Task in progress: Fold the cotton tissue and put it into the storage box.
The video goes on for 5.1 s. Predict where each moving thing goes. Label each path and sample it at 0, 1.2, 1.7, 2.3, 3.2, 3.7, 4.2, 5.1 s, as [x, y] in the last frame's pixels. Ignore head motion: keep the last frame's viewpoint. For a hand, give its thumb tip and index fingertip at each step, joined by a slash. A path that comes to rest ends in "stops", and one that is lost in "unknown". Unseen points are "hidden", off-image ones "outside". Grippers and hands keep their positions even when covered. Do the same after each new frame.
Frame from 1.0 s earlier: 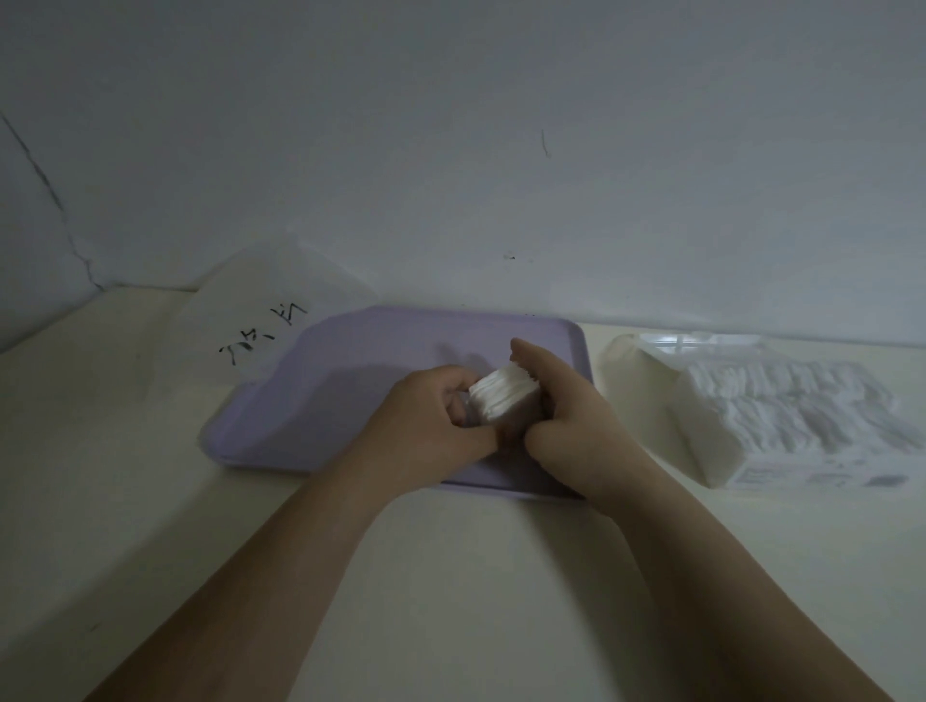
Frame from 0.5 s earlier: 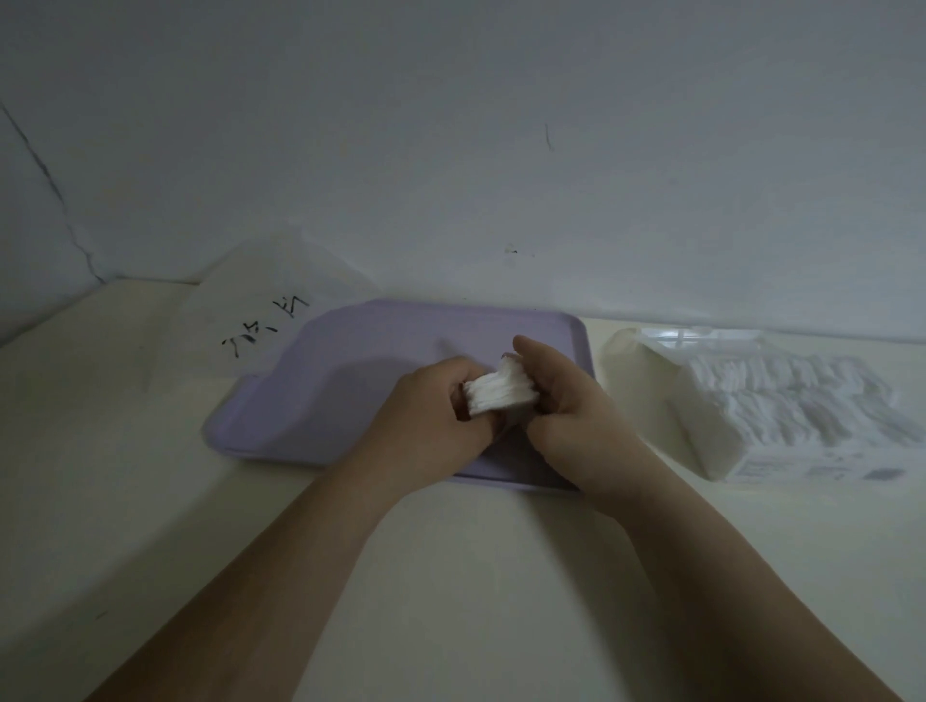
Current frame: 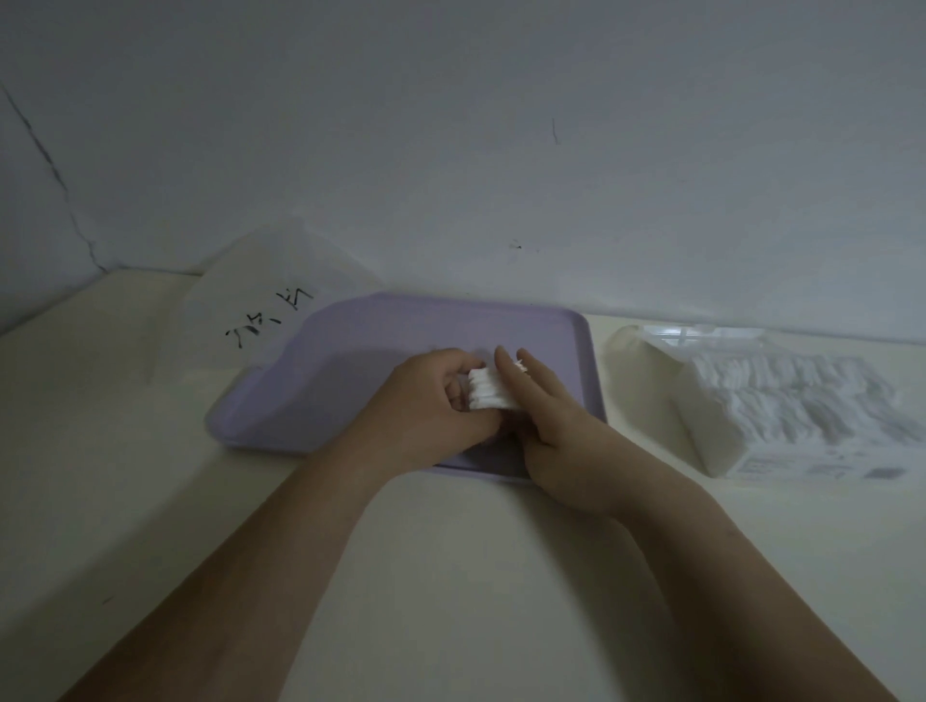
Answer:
stack of folded white cotton tissues: [492, 388] [741, 344] outside outside outside hidden hidden hidden
left hand: [498, 413]/[491, 382] [687, 371]/[729, 350] outside [909, 455]/[900, 451] [857, 441]/[885, 432] [847, 442]/[852, 448] [849, 441]/[868, 437] [697, 364]/[698, 322]
right hand: [524, 436]/[500, 350] [733, 365]/[729, 351] outside outside [921, 415]/outside [874, 427]/[904, 432] [903, 426]/[907, 426] [849, 379]/[840, 364]

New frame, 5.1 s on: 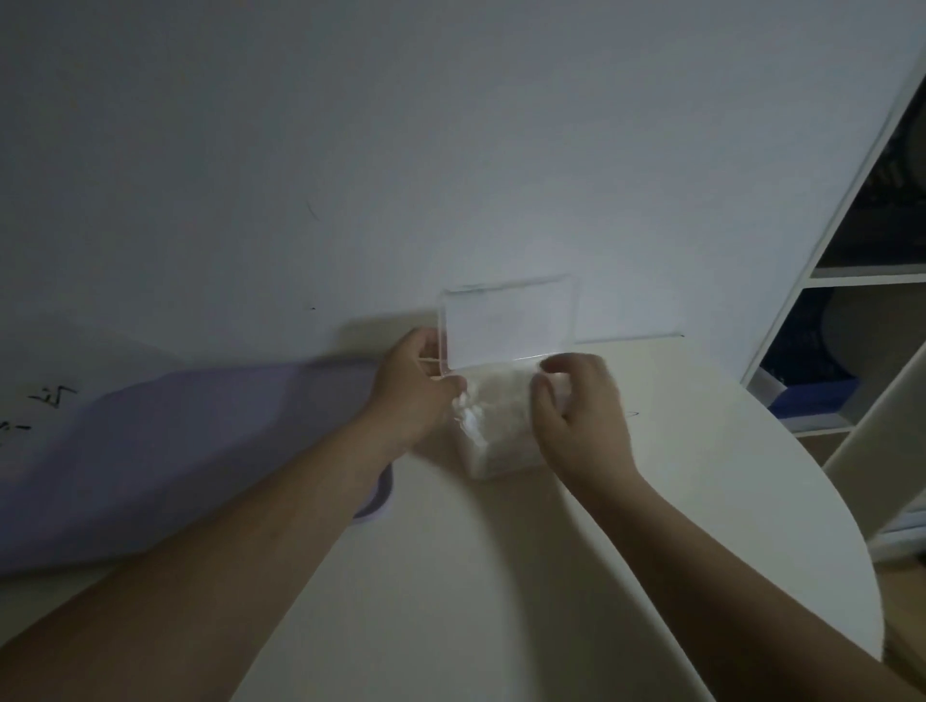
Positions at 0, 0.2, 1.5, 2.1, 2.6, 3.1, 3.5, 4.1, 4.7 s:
clear plastic storage box with hinged lid: [521, 412] [531, 418] [480, 409] [480, 409] [481, 408] [471, 390] [460, 384] stops
thin white sheet with black writing: [51, 394] [51, 394] [51, 394] [51, 394] [51, 394] [51, 394] [51, 394] [63, 398] [305, 379]
left hand: [459, 386]/[453, 351] [456, 386]/[465, 356] [413, 374]/[410, 394] [416, 395]/[403, 378] [427, 398]/[417, 391] [417, 380]/[415, 371] [376, 397]/[371, 370] [78, 481]/[54, 472] [304, 329]/[317, 307]
right hand: [544, 379]/[546, 367] [630, 357]/[636, 344] [561, 376]/[571, 358] [545, 381]/[564, 364] [542, 396]/[557, 371] [525, 371]/[533, 353] [449, 350]/[464, 316] [162, 417]/[153, 413] [289, 388]/[309, 274]

